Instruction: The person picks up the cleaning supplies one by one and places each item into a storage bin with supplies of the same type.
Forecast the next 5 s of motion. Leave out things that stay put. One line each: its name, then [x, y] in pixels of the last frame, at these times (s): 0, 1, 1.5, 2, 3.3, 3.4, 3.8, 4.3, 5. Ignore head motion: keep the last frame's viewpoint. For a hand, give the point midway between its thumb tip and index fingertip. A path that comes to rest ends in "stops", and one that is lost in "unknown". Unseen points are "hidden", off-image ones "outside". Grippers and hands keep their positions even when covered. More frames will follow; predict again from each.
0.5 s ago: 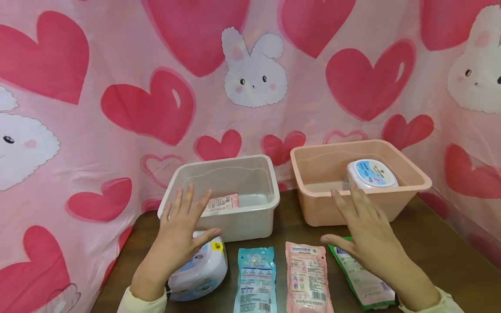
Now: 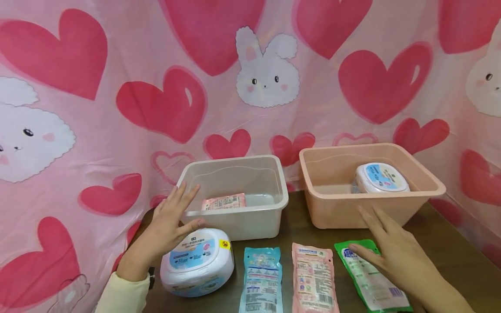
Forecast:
green detergent pouch: [371, 276] [367, 275] [365, 272] [359, 266] [346, 262] [345, 260] [344, 254] [336, 241] [325, 227]
left hand: [200, 207] [186, 195] stops
right hand: [356, 229] [376, 272] [379, 268] [374, 258] [364, 252] [363, 251] [361, 241] [356, 230] [346, 215]

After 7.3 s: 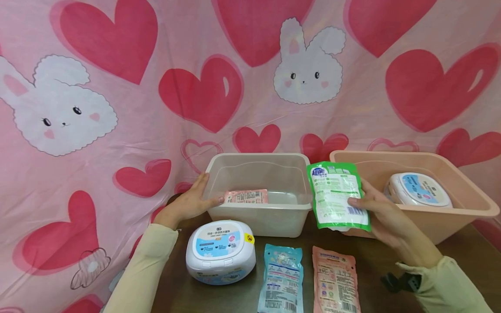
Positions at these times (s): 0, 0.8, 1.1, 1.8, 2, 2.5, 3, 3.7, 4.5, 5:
green detergent pouch: [337, 197] [328, 186] [322, 181] [311, 171] [306, 170] [295, 169] [287, 170] [286, 172] [279, 196] [279, 196]
right hand: [350, 186] [338, 175] [332, 170] [318, 162] [314, 160] [302, 159] [293, 159] [292, 161] [299, 158] [311, 168]

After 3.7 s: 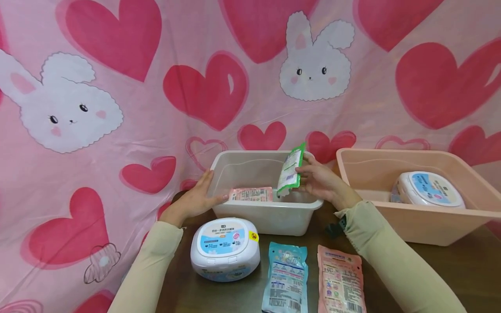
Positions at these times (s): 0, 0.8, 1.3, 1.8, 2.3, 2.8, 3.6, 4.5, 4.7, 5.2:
green detergent pouch: [291, 170] [283, 194] stops
pink detergent pouch: [341, 282] [341, 282] [341, 282] [341, 282] [341, 282] [341, 282] [341, 282] [341, 282] [341, 282] [330, 286]
right hand: [298, 160] [304, 157] [317, 167] [328, 191] [346, 224] [364, 247] [371, 257] [373, 270] [374, 271] [361, 270]

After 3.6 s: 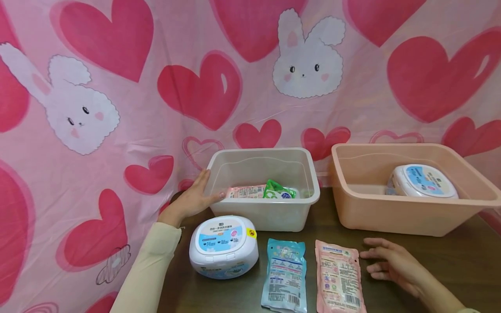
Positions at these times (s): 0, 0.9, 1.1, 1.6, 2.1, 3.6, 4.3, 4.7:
pink detergent pouch: [340, 277] [340, 277] [340, 277] [327, 279] [325, 274] [344, 251] [348, 234] [343, 224]
right hand: [367, 250] [369, 263] [370, 263] [357, 263] [335, 253] [352, 241] [357, 226] [351, 216]

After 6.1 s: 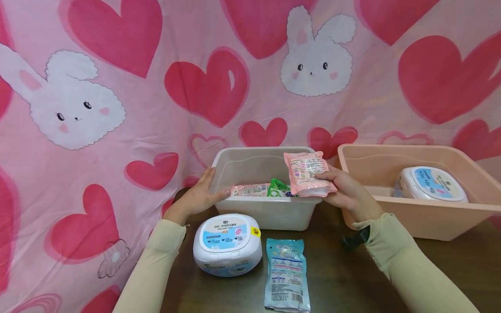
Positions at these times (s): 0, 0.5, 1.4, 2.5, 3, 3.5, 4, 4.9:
pink detergent pouch: [309, 174] [301, 170] [299, 171] [284, 190] stops
right hand: [316, 164] [309, 162] [306, 159] [308, 159] [317, 200] [310, 244] [303, 253] [298, 251]

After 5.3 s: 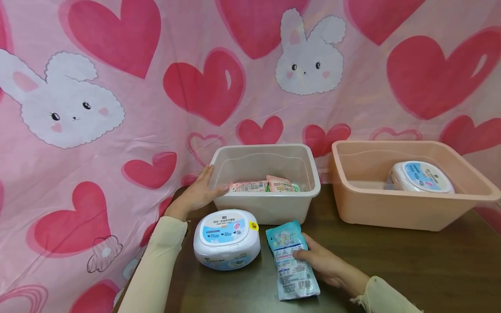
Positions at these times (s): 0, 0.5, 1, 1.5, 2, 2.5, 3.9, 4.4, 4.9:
blue detergent pouch: [292, 260] [298, 259] [309, 255] [318, 248] [319, 217] [310, 179] [297, 162] [285, 183] [285, 183]
right hand: [293, 249] [298, 251] [312, 249] [321, 239] [321, 211] [312, 173] [303, 158] [296, 156] [289, 168]

